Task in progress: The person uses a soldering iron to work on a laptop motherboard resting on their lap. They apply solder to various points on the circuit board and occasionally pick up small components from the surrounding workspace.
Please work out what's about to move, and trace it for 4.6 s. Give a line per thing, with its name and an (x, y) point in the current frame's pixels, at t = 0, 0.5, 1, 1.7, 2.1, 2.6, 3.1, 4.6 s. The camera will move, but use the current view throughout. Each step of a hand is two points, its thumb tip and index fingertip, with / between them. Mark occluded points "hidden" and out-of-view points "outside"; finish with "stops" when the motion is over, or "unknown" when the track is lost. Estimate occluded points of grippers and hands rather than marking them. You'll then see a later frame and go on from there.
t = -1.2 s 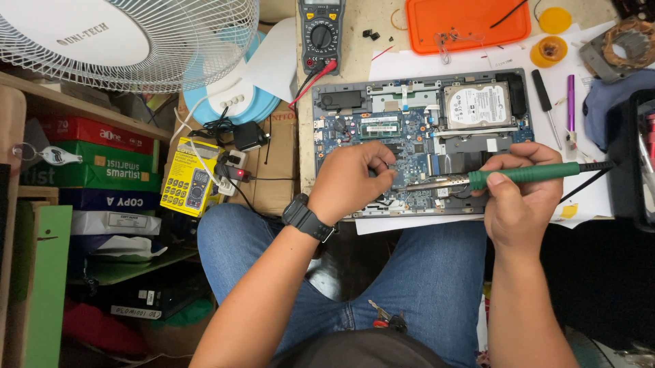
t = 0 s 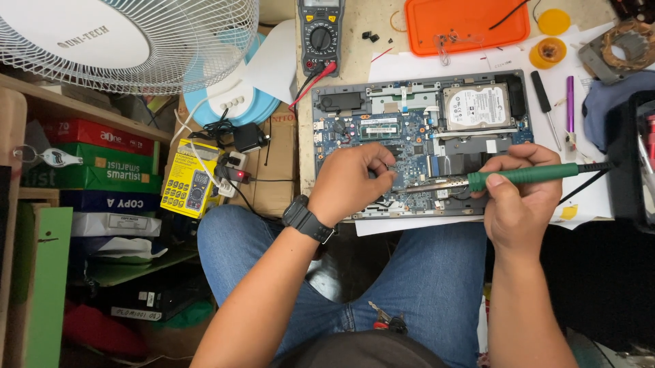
green-handled soldering iron: (501, 177) (501, 178) (502, 177) (501, 177) (501, 177) (502, 177) (508, 179) (534, 174)
right hand: (494, 176)/(516, 154) (494, 175)/(516, 154) (496, 176)/(517, 154) (494, 175)/(516, 153) (495, 175)/(516, 153) (495, 175)/(517, 153) (502, 177)/(524, 154) (541, 170)/(549, 167)

